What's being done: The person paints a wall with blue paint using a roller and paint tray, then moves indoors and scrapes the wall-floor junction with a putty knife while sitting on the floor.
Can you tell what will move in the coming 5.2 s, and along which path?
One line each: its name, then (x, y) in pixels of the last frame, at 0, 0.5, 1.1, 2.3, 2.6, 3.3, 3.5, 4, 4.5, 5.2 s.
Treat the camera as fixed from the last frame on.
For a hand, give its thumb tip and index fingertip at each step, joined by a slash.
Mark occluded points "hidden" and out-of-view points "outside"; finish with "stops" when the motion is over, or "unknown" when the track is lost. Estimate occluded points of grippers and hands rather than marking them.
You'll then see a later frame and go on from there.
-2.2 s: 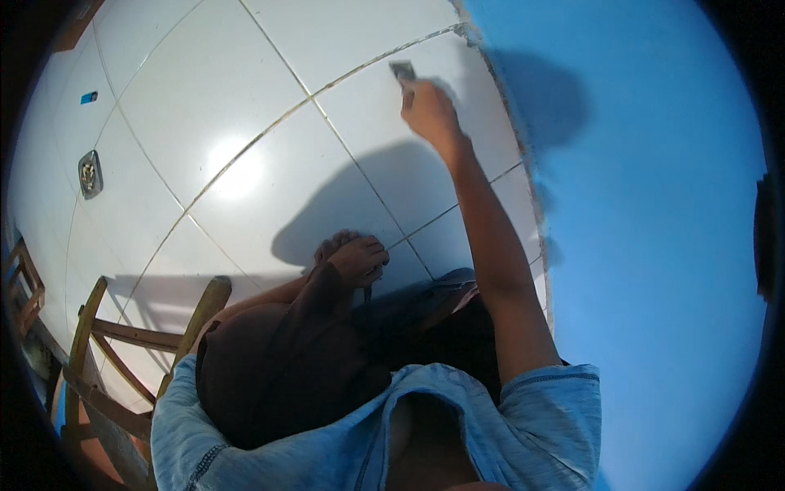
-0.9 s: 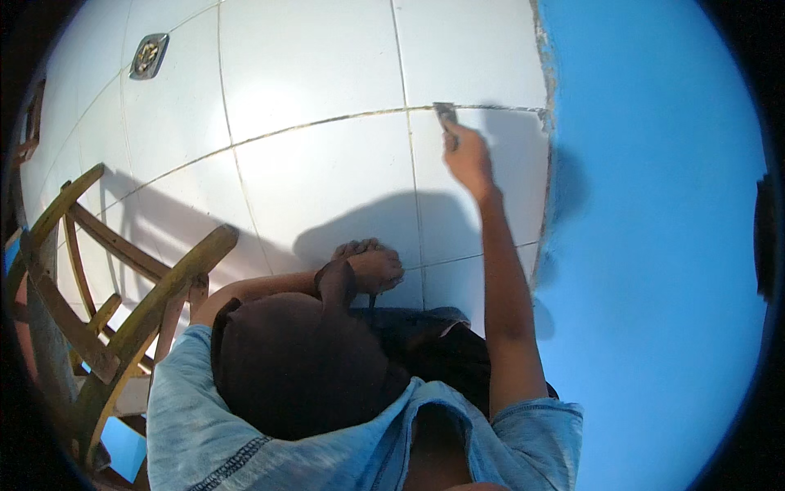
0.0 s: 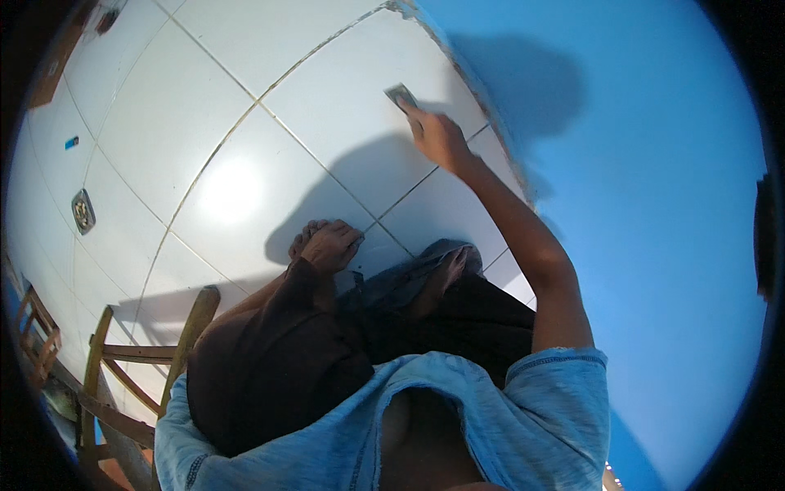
putty knife with wooden handle: (408, 108) (351, 198) (352, 119) (326, 100) (316, 91) (358, 130) (374, 128) (398, 125) (378, 148) (380, 218)
dark gray cloth rag: (405, 282) (405, 282) (422, 311) (365, 210) (373, 173) (464, 272) (386, 213) (446, 250) (470, 296) (405, 317)
left hand: (355, 248)/(356, 237) (350, 194)/(364, 194) (358, 114)/(370, 126) (337, 90)/(330, 112) (328, 77)/(313, 108) (371, 120)/(359, 144) (385, 119)/(371, 145) (411, 119)/(390, 139) (388, 146)/(378, 164) (386, 218)/(383, 224)
right hand: (413, 124)/(402, 94) (360, 233)/(375, 188) (479, 318)/(476, 298) (302, 178)/(297, 149) (401, 90)/(413, 67) (517, 237)/(525, 236) (359, 158)/(374, 130) (514, 238)/(519, 231) (497, 264)/(501, 250) (450, 341)/(452, 335)

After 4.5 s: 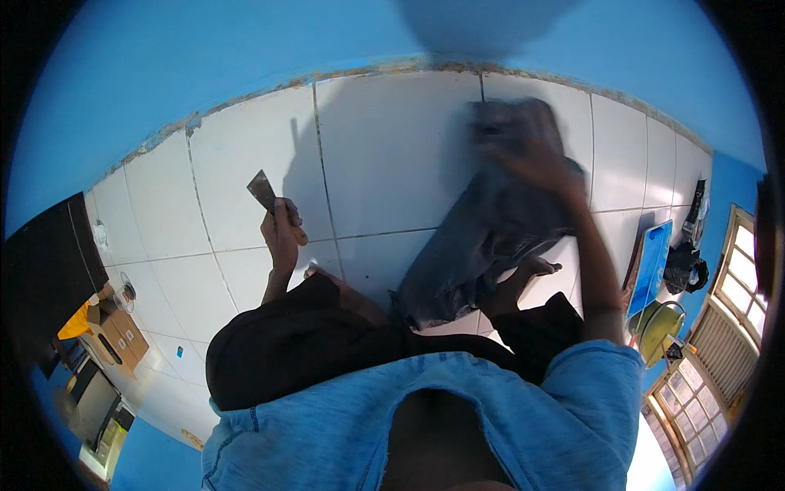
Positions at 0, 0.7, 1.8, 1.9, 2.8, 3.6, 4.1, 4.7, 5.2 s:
putty knife with wooden handle: (275, 206) (350, 230) (479, 90) (491, 97) (488, 88) (488, 94) (480, 99) (477, 95) (467, 92)
dark gray cloth rag: (491, 221) (500, 263) (490, 255) stops
left hand: (276, 199)/(292, 210) (349, 228)/(363, 229) (357, 283)/(351, 253) stops
right hand: (492, 161)/(495, 138) (559, 254)/(561, 244) (494, 100)/(489, 100) (502, 101)/(497, 102) (500, 92)/(489, 91) (499, 98)/(488, 93) (492, 107)/(485, 102) (487, 112)/(485, 110) (477, 108)/(468, 96)

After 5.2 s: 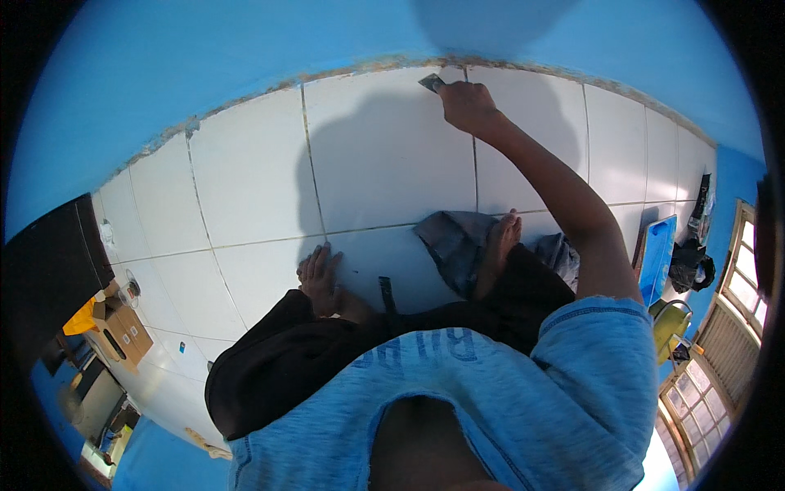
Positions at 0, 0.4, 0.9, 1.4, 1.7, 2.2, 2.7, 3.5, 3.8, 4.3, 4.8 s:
putty knife with wooden handle: (440, 88) (442, 106) (435, 83) (430, 87) (424, 93) (421, 86) (462, 87) (462, 87) (462, 100) (471, 95) (475, 105)
right hand: (451, 103)/(443, 92) (454, 120)/(451, 115) (446, 100)/(444, 94) (438, 102)/(437, 99) (433, 107)/(432, 104) (428, 100)/(430, 100) (469, 104)/(469, 100) (473, 101)/(473, 99) (473, 116)/(470, 106) (484, 110)/(472, 92) (486, 117)/(475, 99)

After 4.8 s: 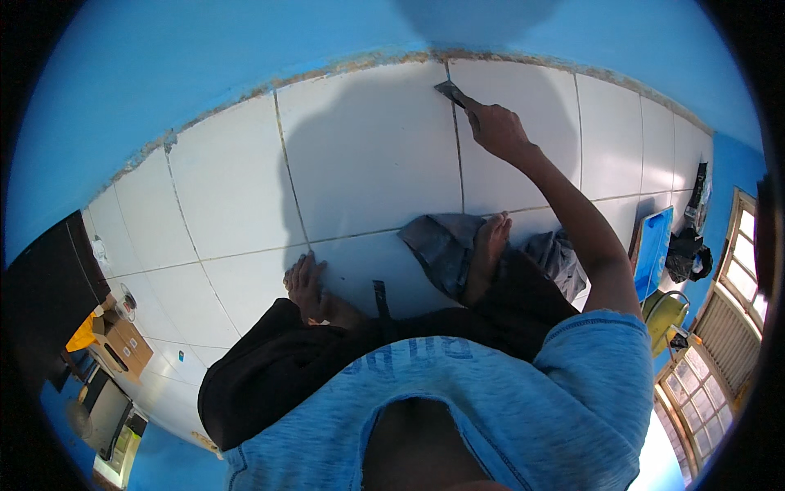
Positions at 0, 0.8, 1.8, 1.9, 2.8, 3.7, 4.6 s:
putty knife with wooden handle: (460, 99) (455, 101) (477, 138) (477, 146) (462, 150) (591, 110) (567, 84)
left hand: (329, 289)/(322, 263) (326, 291)/(321, 264) (327, 290)/(320, 263) (327, 289)/(320, 263) (323, 284)/(320, 264) (440, 219)/(437, 191) (441, 217)/(439, 191)
right hand: (471, 112)/(459, 92) (461, 116)/(457, 93) (490, 152)/(478, 135) (492, 161)/(479, 139) (482, 159)/(467, 131) (579, 101)/(590, 110) (556, 80)/(568, 77)

